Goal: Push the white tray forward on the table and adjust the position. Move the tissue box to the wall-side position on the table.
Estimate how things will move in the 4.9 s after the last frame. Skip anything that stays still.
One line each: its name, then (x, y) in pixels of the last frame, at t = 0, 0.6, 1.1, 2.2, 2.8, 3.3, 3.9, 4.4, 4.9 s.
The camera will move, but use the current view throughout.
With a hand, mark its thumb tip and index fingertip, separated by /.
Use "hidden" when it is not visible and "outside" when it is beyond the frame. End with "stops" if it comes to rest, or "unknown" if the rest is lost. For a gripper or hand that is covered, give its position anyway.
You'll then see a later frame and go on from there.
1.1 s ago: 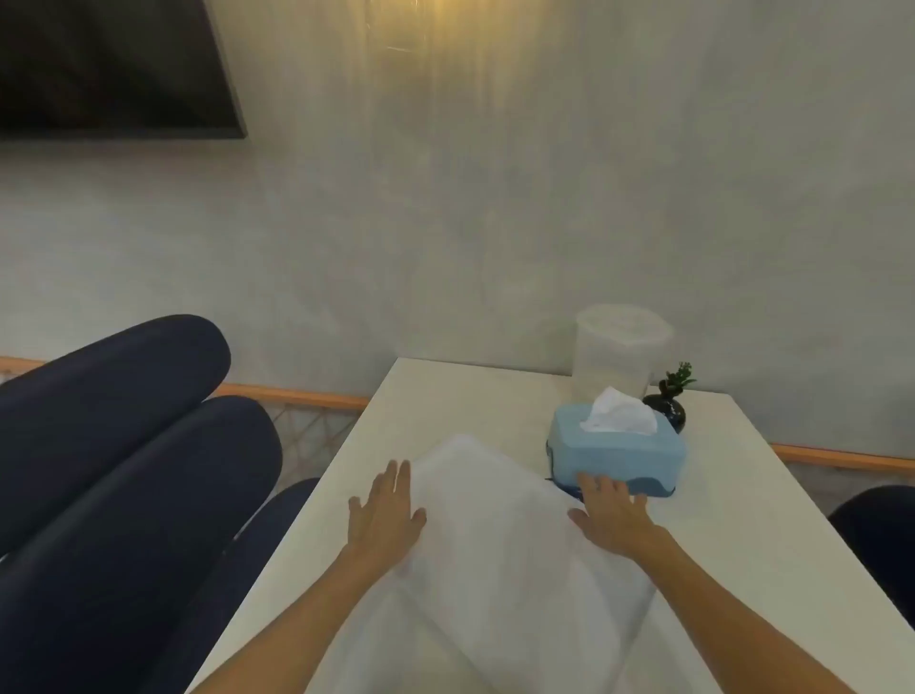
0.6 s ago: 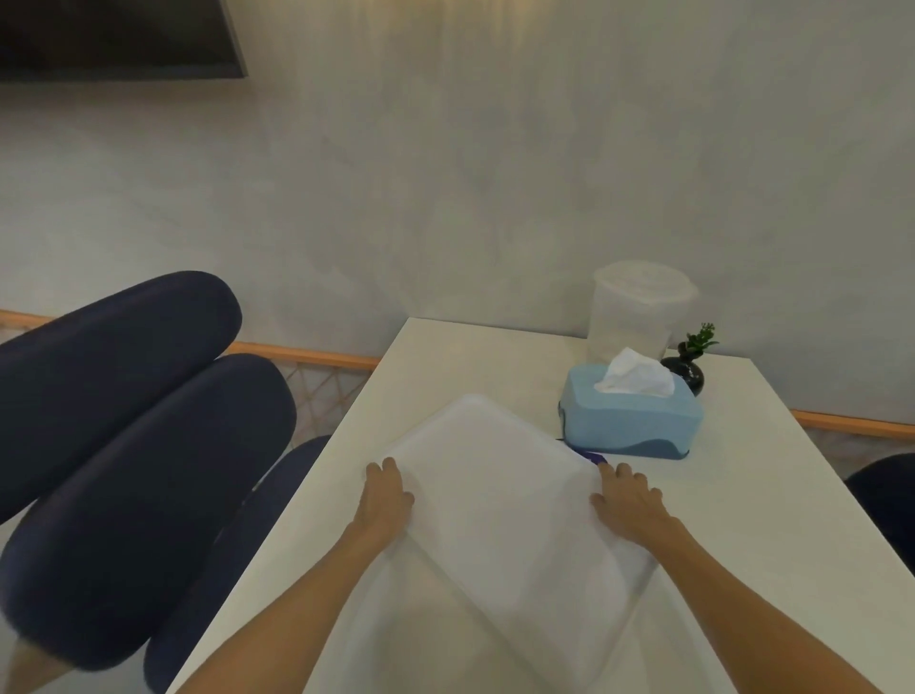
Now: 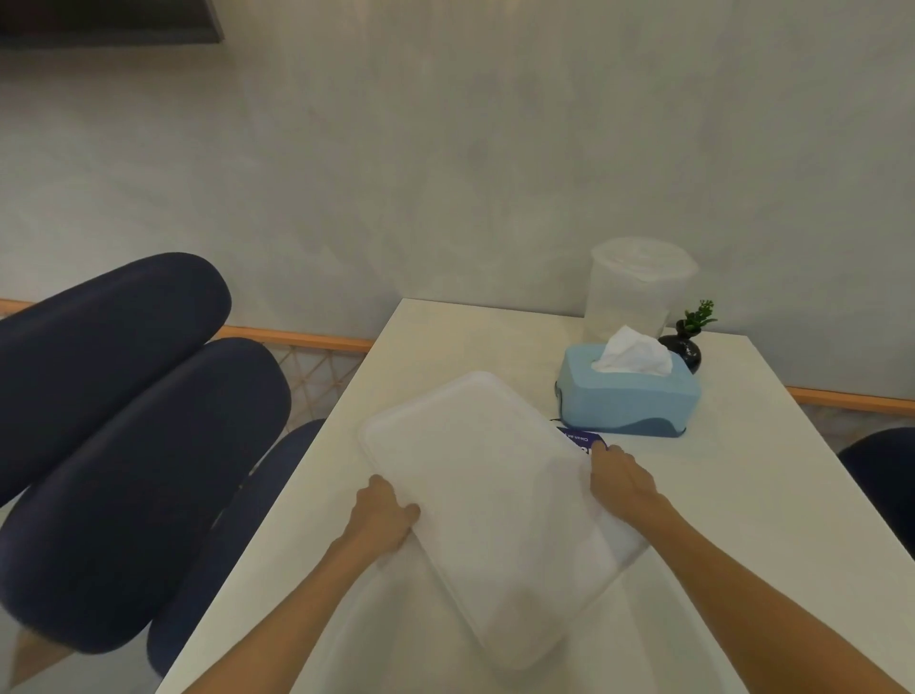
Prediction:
white plastic tray: (500, 508) (429, 480) (405, 477) (405, 460) stops
light blue tissue box: (628, 386) (628, 386) (628, 386) (628, 386) (625, 384) (622, 388) (536, 326) (449, 306) (440, 305)
left hand: (411, 507)/(390, 502) (337, 441)/(345, 434) (317, 439)/(336, 440) (499, 373)/(493, 357) (564, 355)/(545, 379) (576, 358)/(571, 392) (490, 303)/(483, 323) (416, 286)/(412, 301) (409, 284)/(406, 302)
right hand: (601, 468)/(599, 450) (519, 521)/(527, 531) (486, 515)/(492, 521) (660, 406)/(660, 412) (688, 374)/(690, 388) (681, 377)/(672, 388) (583, 327)/(585, 321) (482, 303)/(484, 304) (462, 295)/(468, 302)

